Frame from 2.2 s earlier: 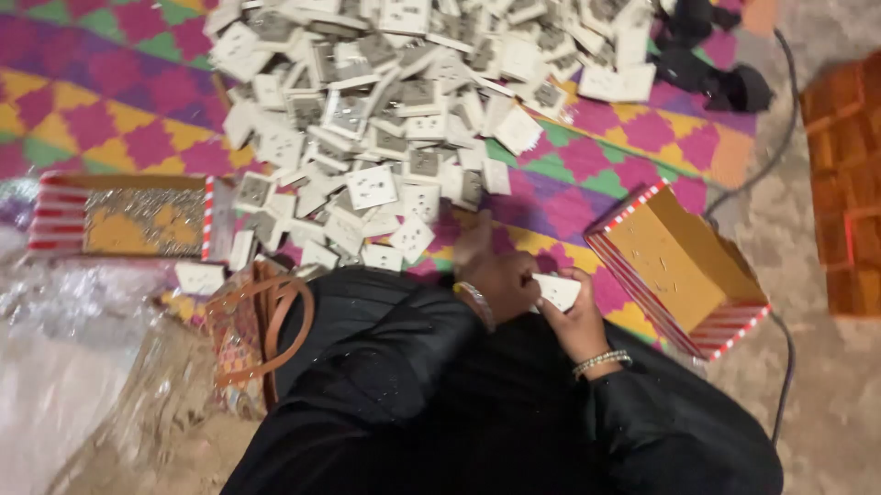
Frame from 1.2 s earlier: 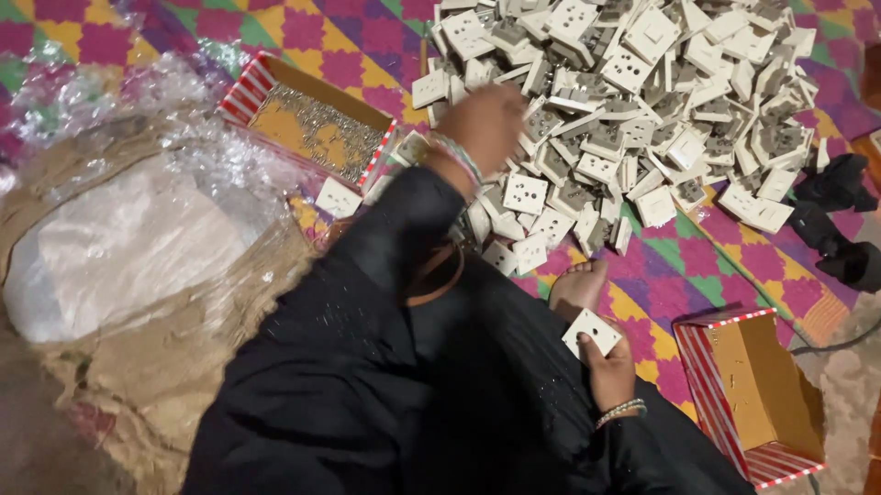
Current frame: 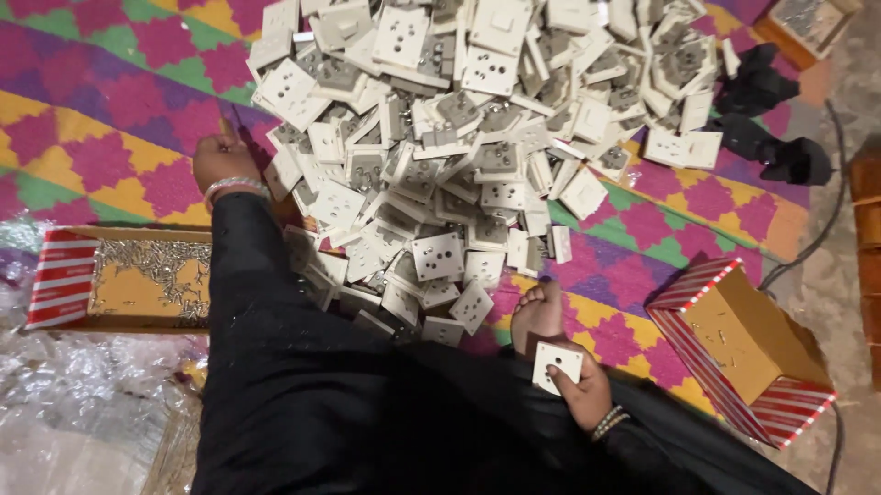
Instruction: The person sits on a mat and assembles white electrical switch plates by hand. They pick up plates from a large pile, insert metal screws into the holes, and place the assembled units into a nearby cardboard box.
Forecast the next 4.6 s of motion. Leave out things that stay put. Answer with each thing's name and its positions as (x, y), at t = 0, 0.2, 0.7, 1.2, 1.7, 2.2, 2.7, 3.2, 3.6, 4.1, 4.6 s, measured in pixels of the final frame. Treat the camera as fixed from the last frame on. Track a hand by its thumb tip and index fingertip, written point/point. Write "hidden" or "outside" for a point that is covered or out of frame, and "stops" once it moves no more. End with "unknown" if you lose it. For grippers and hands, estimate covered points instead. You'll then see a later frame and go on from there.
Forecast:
white socket plate: (557, 368) (554, 365) (601, 352) (604, 345) (601, 348) (594, 354) (601, 348) (604, 357) (599, 354) (593, 352) (582, 348)
thin screwdriver: (226, 127) (246, 119) (654, 403) (607, 362) (600, 350) (592, 343) (596, 358) (600, 356) (597, 351) (593, 345) (590, 340)
left hand: (236, 138)/(227, 133) (248, 144)/(245, 123) (603, 392)/(602, 353) (582, 361)/(576, 356) (579, 355)/(573, 356) (586, 359)/(579, 359) (576, 378)/(571, 375) (576, 368)/(567, 364) (579, 366)/(572, 363) (581, 369)/(573, 369) (586, 357)/(581, 360)
right hand: (553, 369)/(556, 349) (551, 366)/(554, 346) (599, 353)/(606, 339) (601, 347)/(610, 337) (594, 351)/(603, 340) (597, 362)/(607, 343) (599, 351)/(618, 348) (603, 360)/(614, 347) (601, 366)/(612, 346) (595, 367)/(600, 339) (593, 365)/(591, 341)

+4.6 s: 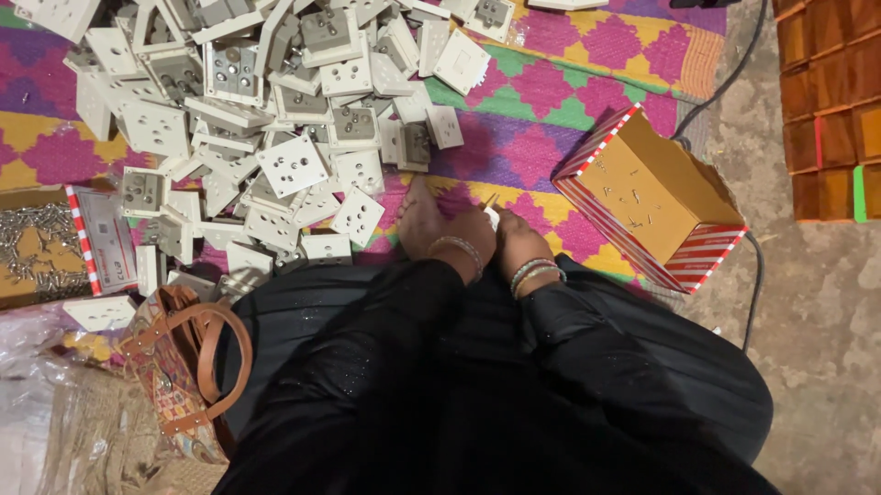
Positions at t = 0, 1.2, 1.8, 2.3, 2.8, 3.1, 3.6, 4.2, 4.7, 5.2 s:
white socket plate: (491, 217) (511, 217) (507, 216) (519, 210) (529, 212) (521, 215) (515, 221) (500, 215) (534, 202) (537, 171)
thin screwdriver: (487, 205) hidden hidden hidden (477, 189) (485, 197) (498, 209) (496, 202) (480, 212) hidden
left hand: (497, 227)/(495, 231) (470, 212)/(429, 185) (500, 235)/(492, 231) (502, 238)/(495, 238) (487, 225)/(482, 224) (490, 232)/(486, 229) (489, 237)/(485, 234) (500, 232)/(496, 227) (477, 237)/(460, 233) (441, 230)/(439, 212)
right hand: (504, 233)/(501, 209) (510, 230)/(523, 207) (510, 231)/(511, 200) (518, 218)/(531, 197) (529, 221)/(543, 196) (513, 218)/(527, 205) (515, 232)/(521, 204) (509, 227)/(506, 204) (544, 200)/(538, 187) (550, 175)/(543, 152)

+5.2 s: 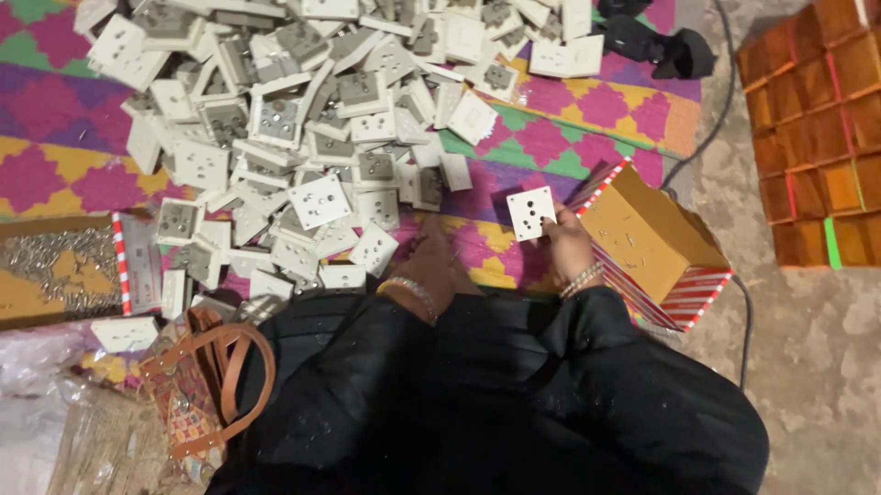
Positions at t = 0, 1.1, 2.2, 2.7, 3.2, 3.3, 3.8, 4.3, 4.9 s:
white socket plate: (531, 213) (533, 162) stops
thin screwdriver: hidden (460, 238) (472, 243) (479, 261) (478, 273) (481, 273) (484, 284) (488, 288) (483, 273)
white socket plate: (456, 172) (471, 189) (575, 284) (565, 280) (558, 273) (559, 273) (568, 278) (573, 286) (560, 288)
left hand: (444, 265)/(441, 249) (460, 270)/(446, 254) (465, 255)/(459, 250) (470, 271)/(462, 264) (473, 280)/(464, 275) (473, 281)/(464, 274) (472, 293)/(463, 288) (478, 299)/(467, 293) (476, 282)/(470, 273)
right hand: (542, 217)/(535, 197) (478, 200)/(480, 181) (579, 276)/(573, 266) (568, 274)/(569, 260) (562, 271)/(566, 256) (561, 271)/(565, 256) (573, 274)/(567, 263) (578, 286)/(580, 263) (562, 282)/(563, 261)

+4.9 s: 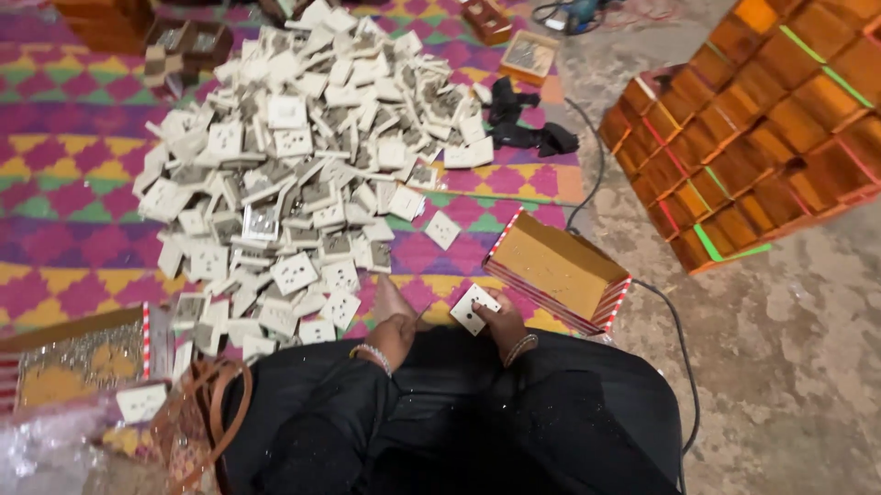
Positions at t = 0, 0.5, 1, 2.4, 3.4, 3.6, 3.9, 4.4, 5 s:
white socket plate: (475, 309) (459, 314) (449, 310) (411, 266) (396, 257) stops
white switch plate: (406, 203) (406, 203) (406, 203) (406, 203) (388, 220) (390, 216) (383, 216) (358, 220) (354, 218)
left hand: (412, 325)/(408, 322) (421, 324)/(417, 323) (427, 322)/(424, 324) (407, 309)/(372, 283) (430, 327)/(433, 335) (431, 326)/(431, 334) (426, 331)/(429, 336) (441, 341)/(444, 349) (405, 296)/(411, 310)
right hand: (476, 305)/(475, 291) (463, 316)/(466, 305) (460, 311)/(461, 303) (427, 264)/(429, 261) (394, 232)/(406, 215) (396, 228)/(409, 211) (388, 227)/(400, 209) (373, 229)/(377, 212) (333, 234)/(344, 221)

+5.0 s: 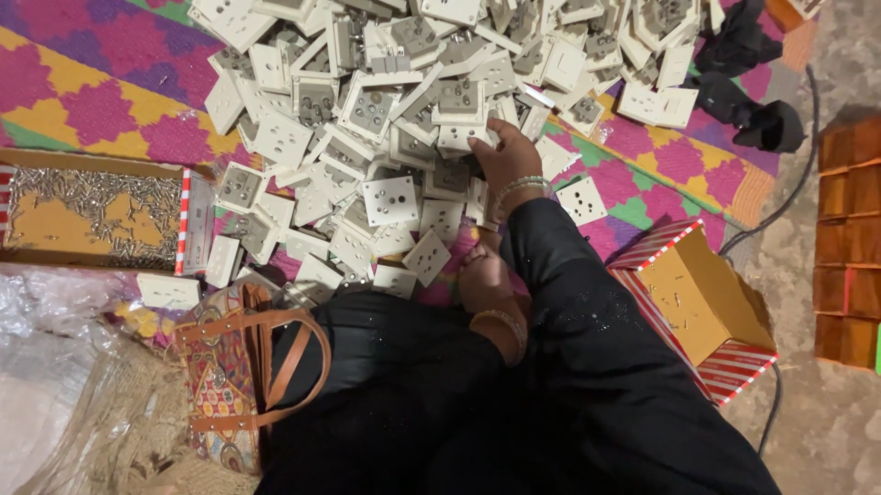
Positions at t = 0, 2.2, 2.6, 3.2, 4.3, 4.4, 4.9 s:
white socket plate: (461, 138) (513, 102) (523, 108) (519, 108) (547, 183) (548, 187) (550, 192)
right hand: (471, 142)/(489, 126) (535, 103)/(536, 104) (550, 114)/(544, 110) (545, 118)/(544, 113) (575, 179)/(576, 167) (562, 167)/(567, 158) (463, 144)/(461, 136)

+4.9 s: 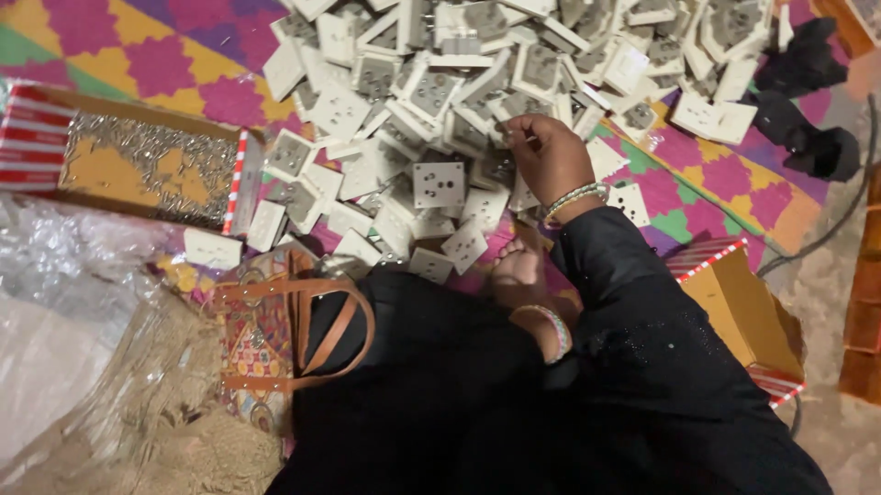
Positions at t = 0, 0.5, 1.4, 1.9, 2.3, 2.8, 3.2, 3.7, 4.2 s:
thin screwdriver: hidden hidden hidden (587, 258) (586, 256) (572, 271) (576, 304) (573, 308) (566, 309)
white socket plate: hidden hidden (664, 266) (615, 298) (608, 293) (590, 306) (560, 303) (560, 302) (548, 299)
left hand: (554, 260)/(548, 250) (506, 354)/(535, 364) (577, 277)/(567, 274) (595, 296)/(589, 271) (593, 294)/(585, 266) (568, 291)/(560, 276) (562, 318)/(563, 308) (567, 319)/(565, 312) (561, 317)/(555, 313)
right hand: (512, 133)/(510, 126) (412, 153)/(420, 124) (678, 296)/(684, 280) (634, 331)/(643, 313) (609, 320)/(624, 287) (602, 314)/(606, 296) (573, 315)/(585, 303) (576, 312)/(581, 302) (553, 313)/(561, 299)

